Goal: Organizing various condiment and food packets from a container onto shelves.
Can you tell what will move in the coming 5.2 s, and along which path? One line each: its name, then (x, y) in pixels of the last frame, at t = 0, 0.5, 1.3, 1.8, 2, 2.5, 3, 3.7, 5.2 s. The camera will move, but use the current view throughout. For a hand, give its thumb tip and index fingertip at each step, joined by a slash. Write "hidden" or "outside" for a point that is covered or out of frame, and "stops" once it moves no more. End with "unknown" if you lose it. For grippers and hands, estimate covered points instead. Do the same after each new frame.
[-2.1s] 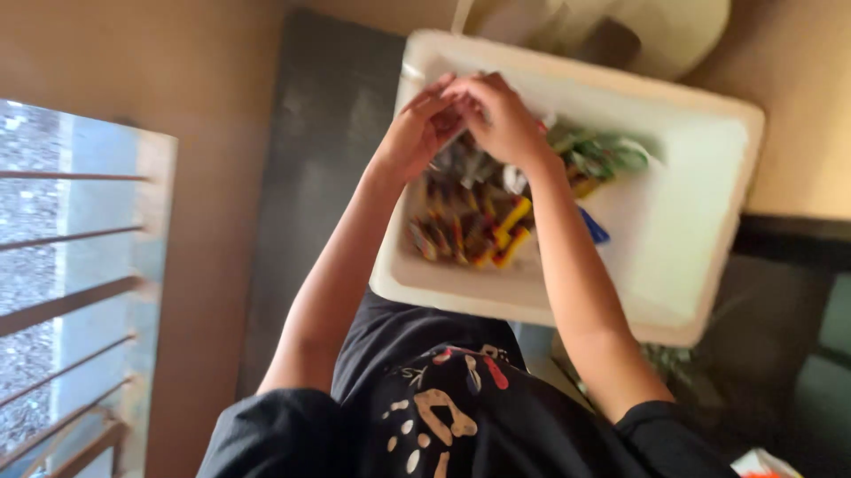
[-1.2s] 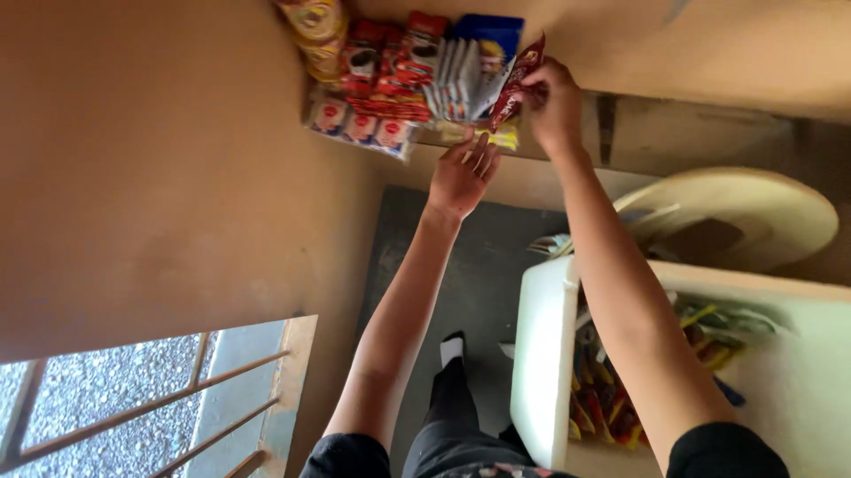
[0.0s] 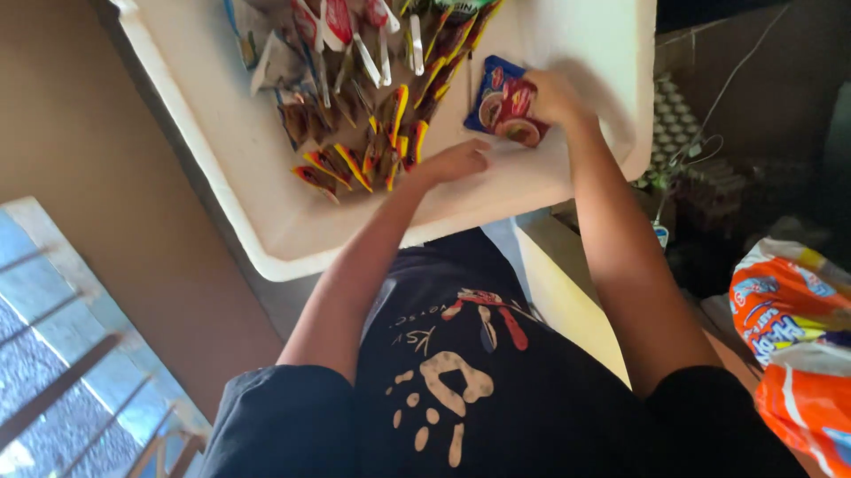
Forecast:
dark red instant noodle packet: (520, 112) (529, 94) stops
light blue and white pouch: (243, 29) (243, 29) (243, 29) (243, 29) (233, 59) (245, 66) (290, 76) (310, 71) hidden
red and white Silver Swan soy sauce pouch: (306, 24) (306, 24) (306, 24) hidden hidden hidden hidden (323, 27) (284, 45)
red and white Silver Swan soy sauce pouch: (376, 13) (376, 13) (376, 13) (376, 13) (376, 13) (376, 13) (376, 13) (376, 13) outside
left hand: (486, 164)/(489, 148) (406, 140)/(408, 130) (381, 123)/(333, 83) (378, 149)/(380, 128) (377, 148)/(376, 131) (376, 155)/(374, 134) (375, 160)/(376, 141) (358, 158)/(354, 155) (332, 106)/(307, 68)
right hand: (536, 96)/(525, 81) (465, 121)/(451, 114) (393, 120)/(375, 86) (328, 36)/(313, 40) (336, 53)/(315, 55) (298, 40)/(285, 21) (318, 30)/(305, 23) (357, 40)/(364, 13) outside

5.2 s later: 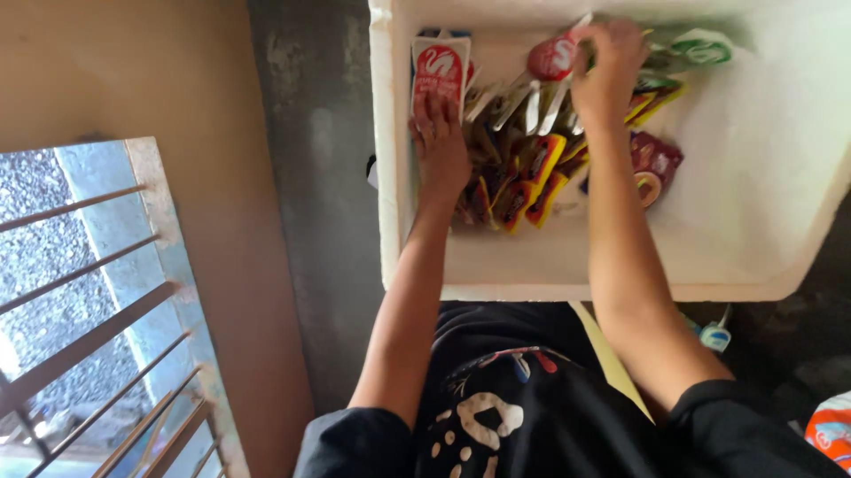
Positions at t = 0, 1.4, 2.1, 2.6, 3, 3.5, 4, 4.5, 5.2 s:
red and white Silver Swan soy sauce pouch: (440, 77) (480, 106) stops
red and white Silver Swan soy sauce pouch: (558, 54) (446, 97) (454, 104) stops
yellow fish sauce pouch: (484, 104) (484, 104) (504, 115) (498, 96) (498, 96) hidden hidden hidden hidden
yellow fish sauce pouch: (533, 108) (533, 108) (533, 108) (543, 114) (509, 110) (506, 88) stops
yellow fish sauce pouch: (582, 122) (582, 122) (582, 122) (575, 120) (570, 118) (562, 116) (526, 118) (522, 105) (566, 80)
green Datu Puti vinegar pouch: (614, 69) (614, 69) (614, 69) (614, 69) (614, 69) (614, 69) (614, 69) (614, 69) (597, 91)
left hand: (454, 140)/(443, 100) (484, 138)/(468, 99) (522, 167)/(515, 135) (505, 173)/(512, 156) (509, 179)/(520, 155) (513, 182)/(504, 161) (509, 182)/(505, 156) (535, 166)/(521, 154) (521, 154)/(520, 138)
right hand: (572, 64)/(563, 36) (518, 117)/(494, 96) (505, 99)/(508, 94) (552, 118)/(534, 91) (509, 75)/(496, 63) (575, 121)/(554, 115) (507, 76)/(505, 59) (498, 76)/(497, 67) (571, 130)/(566, 72)

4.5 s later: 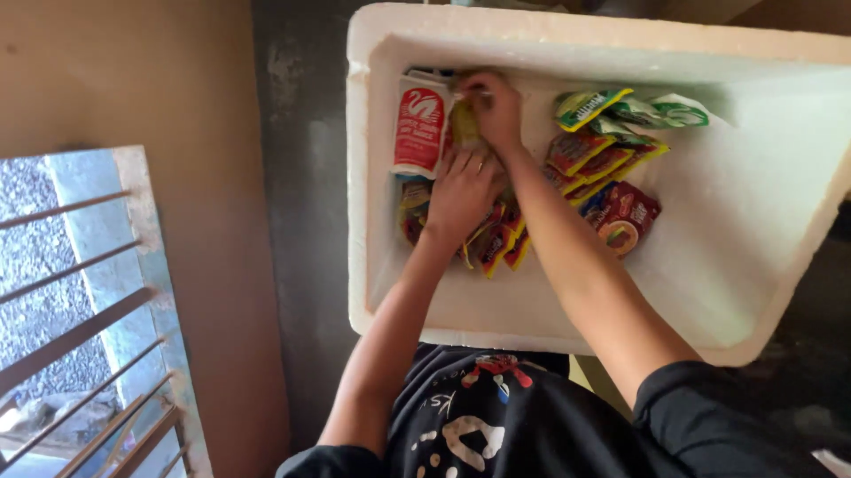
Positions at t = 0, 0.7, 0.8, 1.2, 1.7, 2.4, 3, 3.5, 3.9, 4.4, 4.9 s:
yellow fish sauce pouch: (464, 122) (475, 103) stops
green Datu Puti vinegar pouch: (592, 108) (553, 109) (557, 94) (522, 118) (493, 100) stops
green Del Monte tomato sauce pouch: (628, 122) (628, 122) (628, 122) (628, 122) (601, 118) (548, 110) (500, 112) (496, 117) (480, 118) (461, 122) (470, 123)
green and white Silver Swan vinegar pouch: (681, 113) (681, 113) (681, 113) (681, 113) (681, 113) (681, 113) (681, 113) (681, 113) (681, 113) (561, 93) (546, 100)
left hand: (502, 180)/(489, 168) (491, 167)/(492, 151) (500, 174)/(500, 154) (496, 175)/(502, 148) (492, 172)/(504, 141) (490, 187)/(490, 164) (511, 189)/(517, 180) (509, 189)/(516, 176) (495, 192)/(515, 171) (492, 192)/(510, 175) (493, 196)/(515, 185)
right hand: (472, 89)/(470, 80) (545, 146)/(539, 88) (574, 101)/(558, 82) (557, 85)/(545, 73) (583, 149)/(607, 89) (571, 102)/(558, 93) (528, 113)/(511, 90) (526, 102)/(543, 77) (531, 113)/(534, 87) (580, 116)/(556, 103) (553, 82)/(549, 61)

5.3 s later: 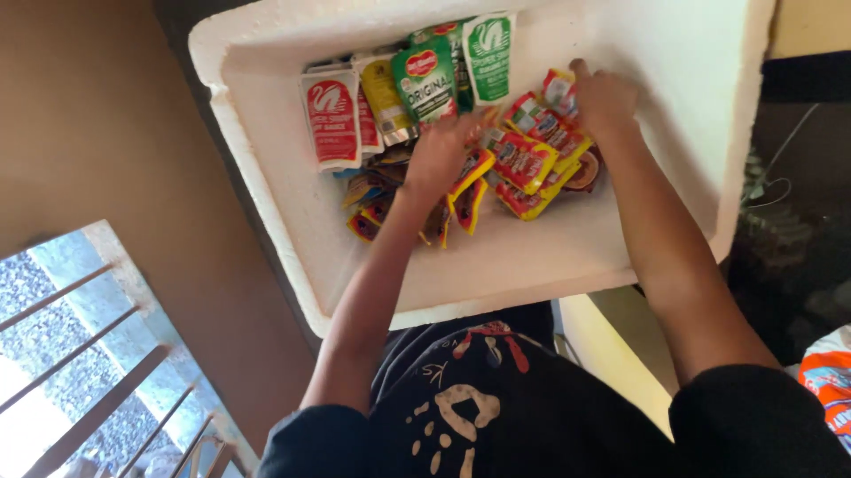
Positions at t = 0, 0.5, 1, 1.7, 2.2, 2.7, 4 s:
green and white Silver Swan vinegar pouch: (488, 58) (483, 57) (507, 89) (502, 81) stops
red and yellow Papa banana ketchup pouch: (487, 126) (584, 76) stops
red and yellow Papa banana ketchup pouch: (564, 93) (593, 137) (568, 116) (524, 69) stops
red and yellow Papa banana ketchup pouch: (545, 126) (545, 126) (545, 126) (550, 141) (549, 67) stops
red and yellow Papa banana ketchup pouch: (520, 158) (520, 158) (520, 158) (561, 176) (577, 183) (598, 49) (566, 72)
red and yellow Papa banana ketchup pouch: (528, 198) (528, 198) (528, 198) (528, 198) (528, 198) (543, 165) (508, 160)
left hand: (457, 138)/(475, 122) (500, 84)/(507, 42) (487, 128)/(512, 85) (550, 176)/(535, 146) (553, 151)/(540, 129) (553, 190)/(536, 153) (534, 184)/(525, 163)
right hand: (586, 113)/(580, 66) (611, 128)/(597, 126) (610, 99)/(589, 95) (576, 133)/(574, 131) (601, 185)/(555, 134) (572, 97)/(579, 60) (566, 184)/(554, 173)

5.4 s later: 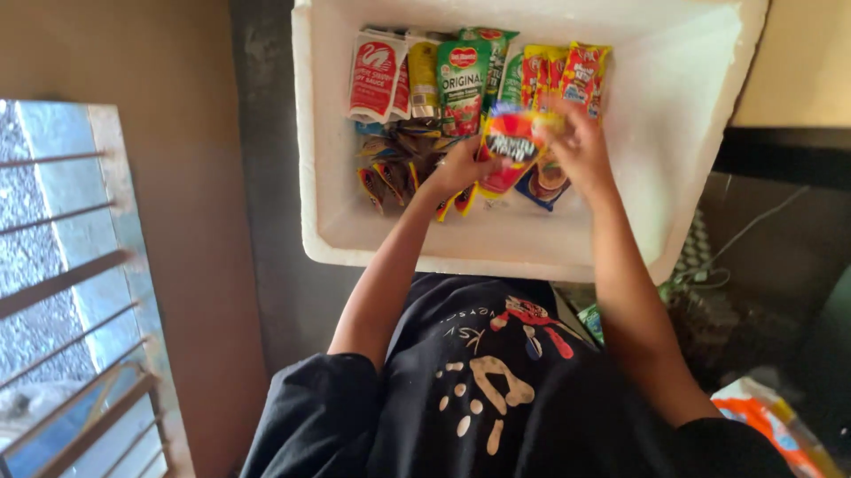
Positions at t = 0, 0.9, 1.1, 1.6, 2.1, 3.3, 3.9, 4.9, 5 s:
red and yellow Datu Puti soy sauce pouch: (509, 149) (386, 40) (386, 40) (386, 40) (386, 40) (374, 39) stops
red and yellow Datu Puti soy sauce pouch: (465, 181) (465, 181) (465, 181) (465, 181) (465, 181) (465, 181) (481, 165) (526, 71) (527, 59)
blue, yellow and red Mang Tomas sauce pouch: hidden (385, 115) (386, 112) (360, 49) (480, 96) (429, 53) (425, 41) stops
left hand: (508, 171)/(505, 142) (397, 150)/(392, 126) (402, 145)/(396, 114) (399, 93)/(376, 52) (386, 138)/(380, 110) (378, 64)/(382, 43) (416, 104)/(412, 40) (431, 110)/(429, 84) (409, 107)/(406, 81)
right hand: (530, 135)/(532, 111) (448, 136)/(437, 108) (453, 121)/(442, 112) (404, 77)/(402, 61) (507, 115)/(507, 101) (461, 88)/(476, 59) (488, 150)/(479, 147) (529, 83)/(527, 83) (530, 84)/(554, 70)

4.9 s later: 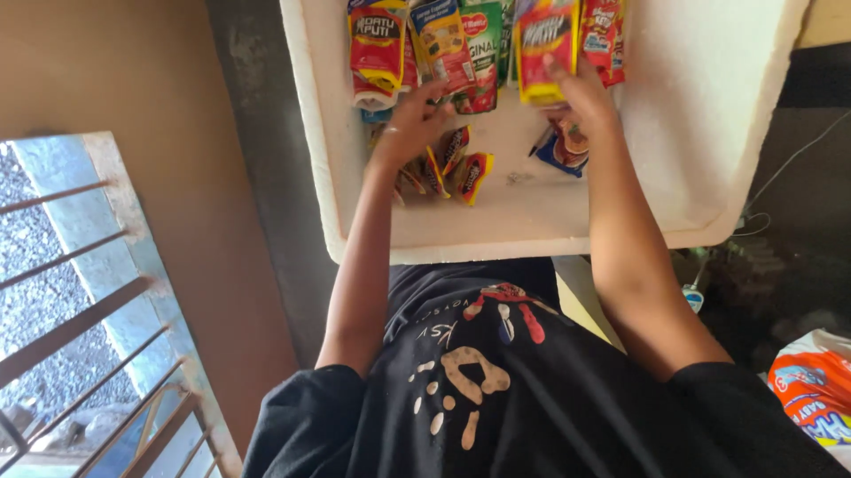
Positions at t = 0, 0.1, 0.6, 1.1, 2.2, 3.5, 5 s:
blue, yellow and red Mang Tomas sauce pouch: hidden hidden (446, 106) (464, 65) (443, 43) stops
blue, yellow and red Mang Tomas sauce pouch: hidden hidden (416, 117) hidden (512, 40) (505, 9) (517, 41)
blue, yellow and red Mang Tomas sauce pouch: hidden hidden hidden hidden (407, 119) (432, 52) (432, 52)
blue, yellow and red Mang Tomas sauce pouch: hidden hidden hidden hidden hidden (406, 135) (497, 62)
left hand: (449, 106)/(444, 78) (425, 106)/(419, 78) (422, 123)/(401, 76) (419, 106)/(412, 88) (406, 133)/(405, 101) (414, 139)/(415, 134) (422, 123)/(423, 76)
right hand: (549, 62)/(546, 61) (550, 61)/(575, 43) (457, 109)/(457, 98) (460, 100)/(466, 82) (494, 70)/(505, 48) (452, 45)/outside (541, 126)/(548, 84)

